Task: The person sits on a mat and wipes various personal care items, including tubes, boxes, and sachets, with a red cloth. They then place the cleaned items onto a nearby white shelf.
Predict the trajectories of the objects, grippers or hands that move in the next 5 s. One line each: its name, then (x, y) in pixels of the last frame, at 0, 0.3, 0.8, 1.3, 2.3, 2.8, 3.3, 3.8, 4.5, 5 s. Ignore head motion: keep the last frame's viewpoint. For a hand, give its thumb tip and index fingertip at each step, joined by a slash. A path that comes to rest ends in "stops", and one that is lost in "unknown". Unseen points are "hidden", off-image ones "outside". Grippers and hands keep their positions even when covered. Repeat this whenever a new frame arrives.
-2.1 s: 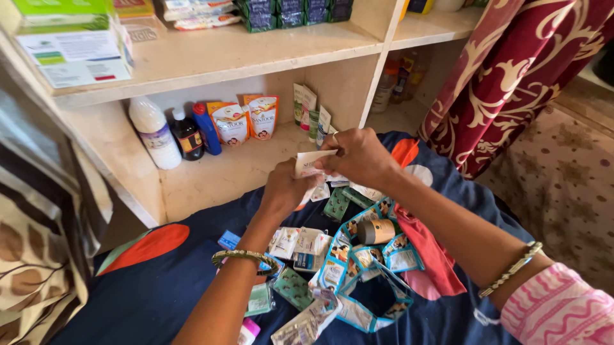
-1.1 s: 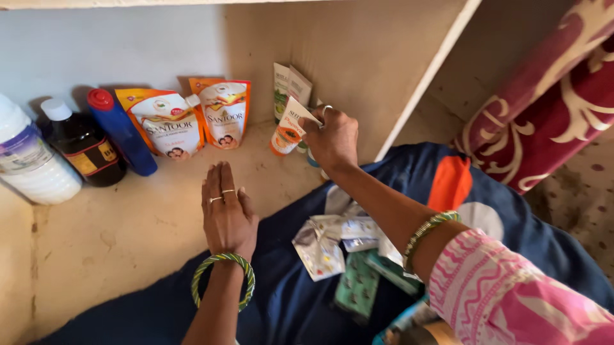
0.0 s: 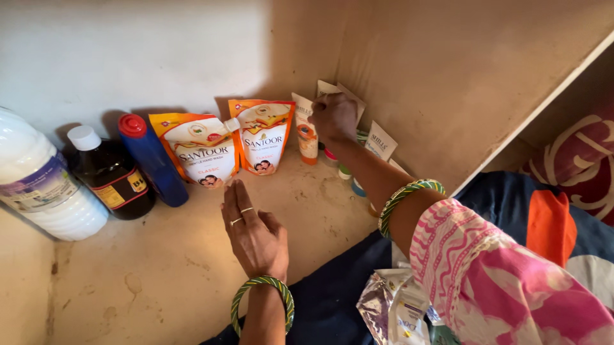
white and orange face wash tube: (306, 132) (304, 123) (305, 117) (308, 119) (355, 143) stops
left hand: (260, 213)/(236, 181) (258, 211)/(233, 182) (255, 211)/(227, 182) (257, 208)/(232, 178) (387, 285)/(398, 240) outside outside outside outside unknown
right hand: (319, 103)/(312, 108) (316, 105)/(314, 105) (325, 97)/(319, 102) (316, 101)/(320, 97) (451, 270)/(433, 244) outside outside outside outside unknown

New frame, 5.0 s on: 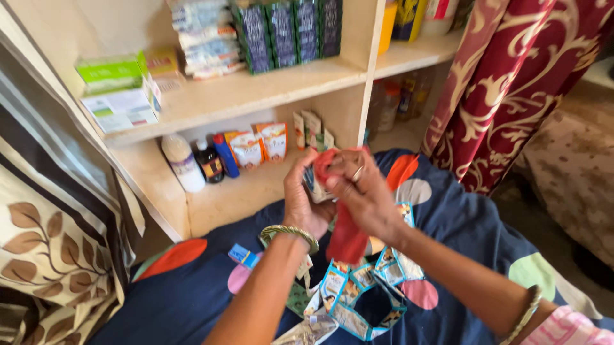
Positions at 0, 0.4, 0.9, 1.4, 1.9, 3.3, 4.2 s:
red cloth: (345, 218) (349, 213) (363, 238) (381, 205) (391, 165) (246, 191) (290, 186)
white and blue soap box: (316, 182) (312, 157) (294, 121) (314, 86) (278, 70) (222, 108) (228, 89)
left hand: (308, 156)/(329, 157) (295, 119)/(315, 118) (278, 64)/(329, 51) (320, 55)/(351, 39) (286, 59)/(297, 22) (190, 57)/(243, 59) (185, 38)/(233, 35)
right hand: (334, 179)/(332, 173) (325, 137)/(326, 91) (308, 76)/outside (406, 9)/(378, 36) outside/(411, 12) (247, 122)/(233, 57) (294, 106)/(277, 47)

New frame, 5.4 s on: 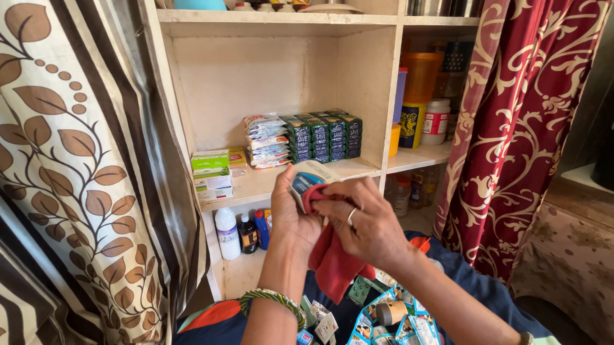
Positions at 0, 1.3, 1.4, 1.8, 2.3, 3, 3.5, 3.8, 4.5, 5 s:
red cloth: (336, 254) (343, 230) (333, 250) (321, 269) (333, 311) stops
white and blue soap box: (312, 182) (316, 199) (300, 199) (276, 217) (280, 207) (278, 179) (222, 168) (210, 166) stops
left hand: (287, 166)/(308, 168) (289, 171)/(305, 175) (281, 180)/(307, 180) (250, 193)/(260, 194) (254, 196)/(261, 196) (245, 191)/(223, 178) (218, 192)/(203, 164) (221, 195)/(209, 167) (228, 201)/(215, 166) (232, 200)/(215, 166)
right hand: (332, 214)/(318, 206) (330, 188)/(324, 172) (306, 214)/(304, 183) (326, 238)/(304, 227) (297, 225)/(297, 195) (290, 180)/(290, 183) (234, 164)/(238, 170) (226, 171)/(232, 172) (237, 150)/(228, 158) (253, 150)/(246, 158)

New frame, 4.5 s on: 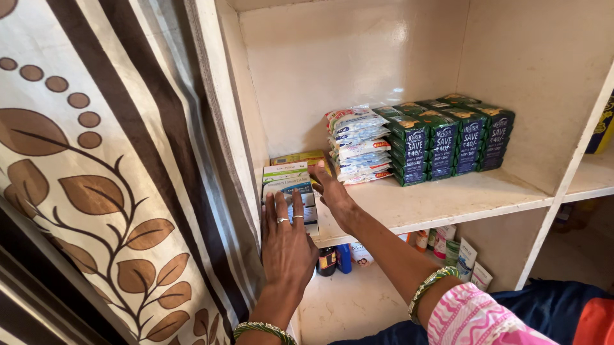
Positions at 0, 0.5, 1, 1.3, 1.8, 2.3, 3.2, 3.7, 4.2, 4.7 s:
white and blue soap box: (289, 189) (285, 194) (284, 205) stops
left hand: (309, 240)/(293, 191) (315, 240)/(294, 193) (414, 303)/(402, 252) outside outside outside outside (425, 329)/(417, 322) (445, 344)/(422, 322) (436, 339)/(418, 325)
right hand: (321, 165)/(306, 170) (345, 168)/(330, 173) (429, 319)/(421, 304) outside outside outside outside outside outside outside

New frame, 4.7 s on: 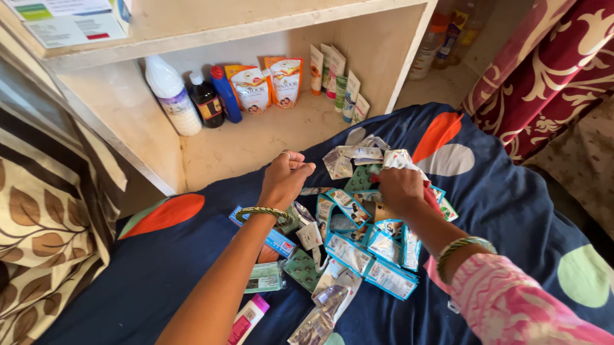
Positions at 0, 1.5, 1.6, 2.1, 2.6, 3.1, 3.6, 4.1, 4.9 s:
red cloth: (429, 196) hidden hidden hidden hidden (309, 43) hidden hidden hidden
green patterned soap bar: (363, 178) (222, 78) (240, 53) (207, 95) outside (231, 27) (282, 65) (274, 101) (249, 64)
left hand: (311, 166)/(299, 159) outside outside unknown
right hand: (385, 184)/(388, 184) (279, 80)/outside unknown

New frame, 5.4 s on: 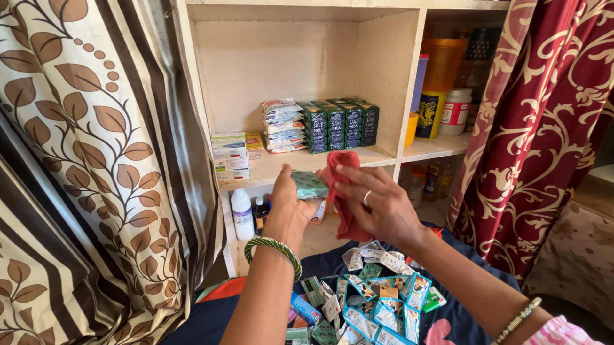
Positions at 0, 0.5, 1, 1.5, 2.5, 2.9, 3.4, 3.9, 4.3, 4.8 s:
red cloth: (345, 192) (355, 208) (349, 225) (315, 232) (266, 217) (265, 217) (269, 217) (312, 232) (343, 242) (347, 240)
green patterned soap bar: (309, 185) (333, 183) (328, 180) (300, 184) (265, 165) (256, 163) (255, 161) (255, 161) (255, 161) hidden
left hand: (284, 164)/(306, 167) (326, 158)/(339, 166) (314, 163)/(328, 168) (285, 171)/(298, 179) (251, 180)/(256, 180) (250, 183)/(253, 180) (253, 186)/(258, 185) (294, 202)/(306, 207) (322, 280)/(315, 261) (318, 305)/(314, 278)
right hand: (353, 200)/(337, 186) (350, 160)/(336, 153) (342, 188)/(343, 160) (313, 201)/(309, 178) (267, 177)/(273, 168) (261, 174)/(263, 167) (260, 179)/(269, 160) (308, 231)/(311, 217) (340, 243)/(343, 229) (344, 242)/(348, 231)

